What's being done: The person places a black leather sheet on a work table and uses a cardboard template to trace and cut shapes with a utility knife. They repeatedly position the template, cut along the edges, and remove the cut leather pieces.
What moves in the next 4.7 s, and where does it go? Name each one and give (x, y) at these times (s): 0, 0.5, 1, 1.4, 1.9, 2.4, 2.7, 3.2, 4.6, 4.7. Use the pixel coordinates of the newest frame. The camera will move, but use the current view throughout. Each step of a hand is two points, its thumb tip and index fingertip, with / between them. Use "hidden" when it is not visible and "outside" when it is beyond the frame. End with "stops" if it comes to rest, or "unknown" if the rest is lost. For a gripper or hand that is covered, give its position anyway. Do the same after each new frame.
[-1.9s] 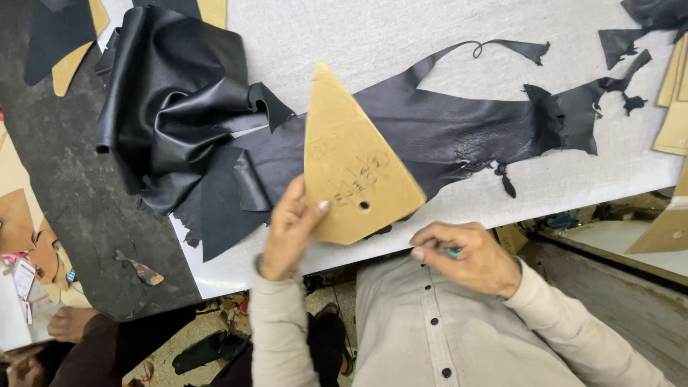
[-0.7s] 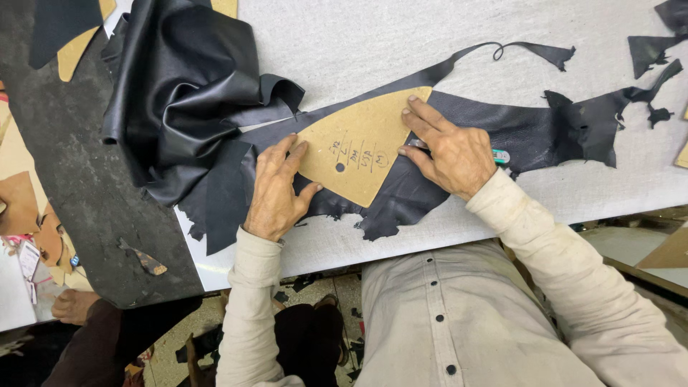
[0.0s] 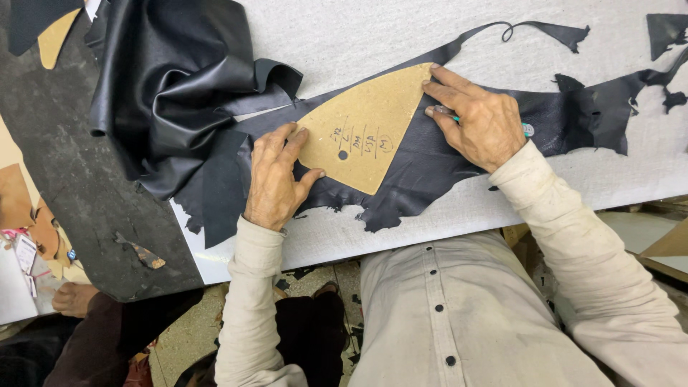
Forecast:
triangular cardboard template: (363, 128) (369, 130) (367, 132) (366, 130) (364, 130) (361, 130) (361, 130) (373, 126) (391, 139) (394, 141)
teal utility knife: (462, 119) (478, 117) (450, 217) (442, 225) (445, 228) (562, 231) (556, 206) (458, 200) (449, 90) (445, 74)
left hand: (321, 177)/(305, 130) (325, 181)/(308, 136) (324, 183)/(306, 139) (325, 182)/(305, 140) (324, 183)/(303, 139) (318, 181)/(300, 139) (319, 180)/(300, 139) (309, 146)/(312, 117) (372, 147)/(418, 82) (371, 150)/(419, 82)
right hand: (430, 114)/(429, 88) (461, 103)/(451, 88) (409, 219)/(397, 181) (389, 232)/(395, 181) (395, 227)/(406, 176) (501, 198)/(553, 159) (526, 203)/(544, 169) (450, 200)/(447, 185) (441, 82)/(451, 68) (439, 74)/(450, 57)

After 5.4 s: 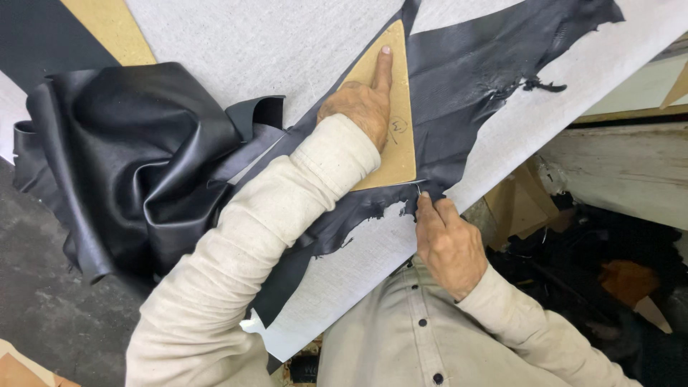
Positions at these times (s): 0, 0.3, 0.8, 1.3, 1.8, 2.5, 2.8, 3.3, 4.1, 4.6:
triangular cardboard template: (391, 118) (385, 116) (362, 122) (368, 107) (366, 113) (381, 108) (393, 103) (394, 108) (368, 118) (402, 106)
teal utility knife: (421, 198) (466, 181) (364, 83) (341, 90) outside (384, 185) hidden hidden (481, 161) (469, 136)
left hand: (369, 138)/(381, 47) (364, 126)/(372, 65) (459, 164)/(389, 114) (467, 171)/(387, 126) (461, 179)/(379, 126) (346, 113)/(360, 72) (365, 105)/(387, 53) (372, 142)/(387, 54) (409, 172)/(385, 130) (395, 187)/(343, 159)
right hand: (422, 220)/(423, 198) (464, 190)/(462, 171) (343, 125)/(325, 122) (325, 157)/(302, 156) outside (379, 190)/(370, 175) (329, 185)/(327, 175) (365, 199)/(351, 183) (442, 152)/(450, 115) (430, 116)/(426, 110)

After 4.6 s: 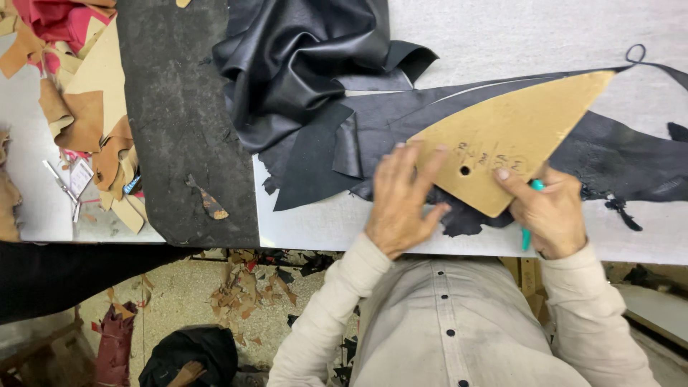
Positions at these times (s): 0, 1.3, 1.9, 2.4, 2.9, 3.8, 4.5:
triangular cardboard template: (505, 138) (681, 149) stops
teal utility knife: (531, 210) (507, 218) (518, 189) (516, 187) (504, 179) (687, 62) (553, 127)
large black leather sheet: (597, 151) (597, 151) (597, 151) (597, 151) (597, 151) (540, 172) (549, 167)
matte black triangular leather piece: (314, 159) (458, 146) (471, 134) (484, 130) outside outside (516, 96)
glossy black triangular leather piece: (462, 104) (462, 104) hidden hidden (441, 39) (627, 38) (503, 109)
left hand: (443, 201)/(427, 145) (405, 129)/(414, 107) (431, 141)/(424, 106) (443, 139)/(436, 116) (385, 31)/(396, 17) (421, 118)/(416, 125) (483, 92)/(480, 103)
right hand: (514, 171)/(514, 167) (458, 190)/(468, 164) (479, 178)/(479, 143) (482, 176)/(483, 138) (480, 158)/(496, 124) outside/(649, 17) (513, 109)/(512, 115)

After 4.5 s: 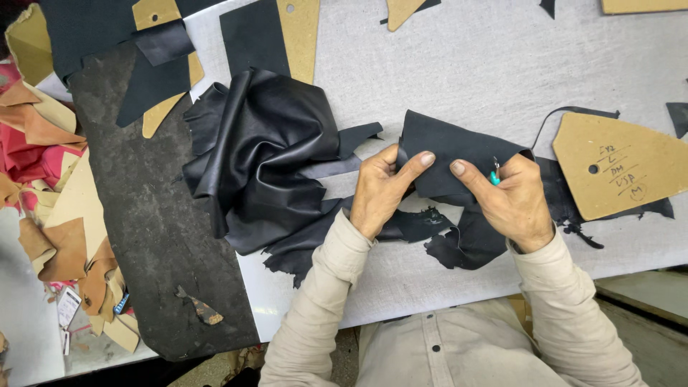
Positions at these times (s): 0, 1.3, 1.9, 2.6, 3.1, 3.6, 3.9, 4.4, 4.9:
triangular cardboard template: (615, 164) (615, 164) (615, 164) (588, 168) outside outside hidden hidden hidden
teal utility knife: (496, 176) (542, 238) (502, 211) (656, 174) outside outside (647, 332) (606, 212) (586, 259)
large black leather sheet: (478, 234) (478, 234) (478, 234) (478, 234) (478, 234) (478, 234) (500, 191) (494, 198) (475, 216)
right hand: (457, 168)/(459, 171) (516, 220)/(522, 223) (481, 202)/(484, 195) (597, 197)/(670, 148) outside outside (630, 310)/(646, 301) (576, 201)/(597, 205) (557, 247)/(581, 234)

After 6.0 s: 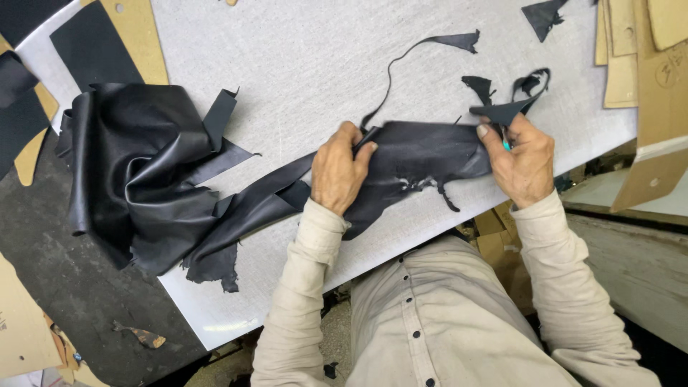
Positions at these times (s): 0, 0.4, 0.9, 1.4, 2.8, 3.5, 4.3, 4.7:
teal utility knife: (506, 143) (439, 42) (445, 41) (503, 26) (494, 176) (636, 130) (623, 81) (596, 137)
large black leather sheet: (414, 159) (344, 94) (306, 102) (368, 86) (360, 91) (341, 99) (347, 100) (347, 100)
long brown and yellow cardboard templates: (664, 75) (664, 75) (664, 75) (664, 75) (664, 75) outside outside (524, 49)
left hand: (372, 145)/(358, 143) (288, 109)/(273, 82) (250, 123)/(185, 72) (391, 158)/(357, 98) (359, 166)/(317, 88) (326, 222)/(298, 205) (538, 152)/(490, 111) (545, 117)/(485, 85)
right hand: (481, 125)/(486, 117) (406, 15)/outside (409, 25)/(425, 9) (482, 24)/outside (460, 154)/(462, 133) (624, 107)/(652, 85) (587, 68)/(604, 45) (575, 118)/(553, 105)

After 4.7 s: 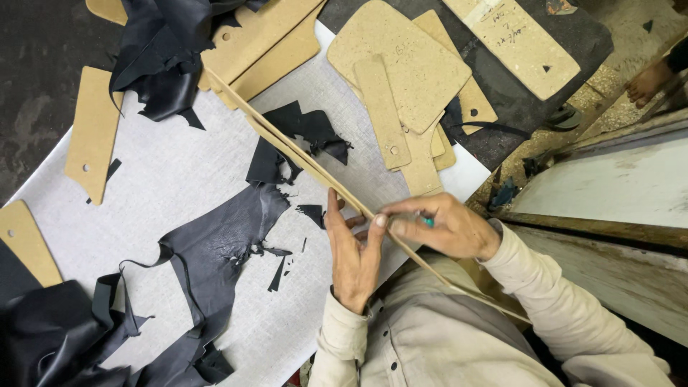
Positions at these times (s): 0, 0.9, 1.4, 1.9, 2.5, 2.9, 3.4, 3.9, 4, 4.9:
teal utility knife: (427, 221) (487, 109) (471, 156) (454, 205) (318, 232) (316, 230) (321, 228) (332, 214) (331, 211) (285, 224)
large black leather sheet: (215, 245) (215, 245) (215, 245) (215, 245) (214, 270) stops
long brown and yellow cardboard templates: (328, 181) (339, 149) (365, 151) (389, 152) stops
narrow rectangular cardboard template: (382, 112) (382, 112) (382, 112) (320, 172) (198, 243) (212, 224) (228, 218) (219, 222) (219, 222) (266, 206)
left hand: (377, 219)/(334, 193) (431, 186)/(383, 143) (412, 213)/(382, 176) (202, 275)/(173, 261) (211, 257)/(197, 245) (208, 250)/(201, 243) (207, 252)/(202, 246) (135, 277)/(124, 265) (158, 276)/(148, 262) (228, 235)/(232, 214)
right hand: (399, 214)/(390, 199) (446, 99)/(456, 60) (457, 115)/(477, 101) (415, 155)/(423, 145) (303, 223)/(296, 201) (303, 223)/(291, 197) (306, 222)/(296, 197) (340, 220)/(323, 197) (338, 219)/(325, 203) (252, 245)/(241, 240)

